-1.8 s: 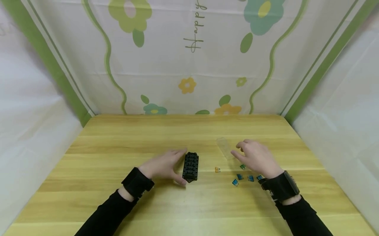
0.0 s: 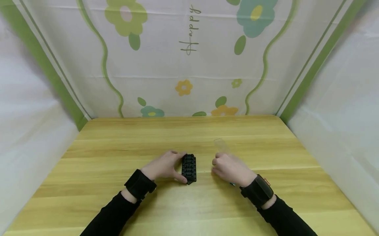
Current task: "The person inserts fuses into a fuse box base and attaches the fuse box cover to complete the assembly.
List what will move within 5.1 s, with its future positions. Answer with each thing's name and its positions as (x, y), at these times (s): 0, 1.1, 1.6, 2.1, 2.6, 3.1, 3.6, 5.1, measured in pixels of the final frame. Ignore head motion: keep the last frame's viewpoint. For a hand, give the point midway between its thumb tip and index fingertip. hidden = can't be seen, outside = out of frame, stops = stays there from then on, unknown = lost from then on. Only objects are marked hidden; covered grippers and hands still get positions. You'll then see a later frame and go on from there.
orange blade fuse: hidden hidden hidden hidden hidden (210, 158) (204, 154) (194, 146)
right hand: (215, 172) (213, 175) (213, 174) (214, 173) (210, 165) (209, 159) (204, 154) (194, 146)

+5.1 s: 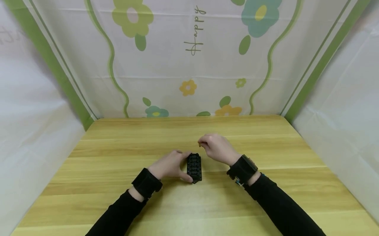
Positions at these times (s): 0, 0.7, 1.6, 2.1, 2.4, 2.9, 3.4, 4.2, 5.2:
orange blade fuse: (200, 145) (193, 151) hidden hidden hidden hidden hidden hidden hidden
right hand: (199, 145) (192, 152) (192, 153) (192, 154) (193, 155) (193, 157) (193, 157) (194, 158) (196, 155)

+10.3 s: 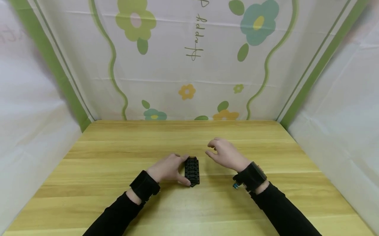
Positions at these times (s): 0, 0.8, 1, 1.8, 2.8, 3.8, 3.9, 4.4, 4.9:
right hand: (207, 151) (227, 154) (231, 153) (238, 162) (246, 169) (246, 169) (246, 170) (243, 171) (248, 170)

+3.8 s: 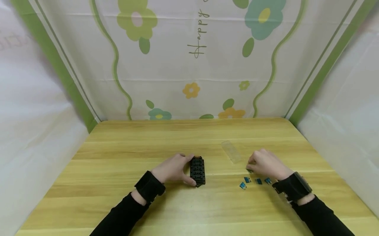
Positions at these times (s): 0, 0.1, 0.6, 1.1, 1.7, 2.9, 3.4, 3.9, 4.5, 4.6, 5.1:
green blade fuse: (250, 170) (250, 170) (250, 171) (250, 171) hidden (247, 164) (241, 161) (238, 160) (225, 163) (223, 163) (205, 158)
right hand: (253, 169) (253, 170) (250, 171) (255, 170) (254, 169) (249, 164) (244, 161) (239, 162) (227, 166) (224, 166) (206, 160)

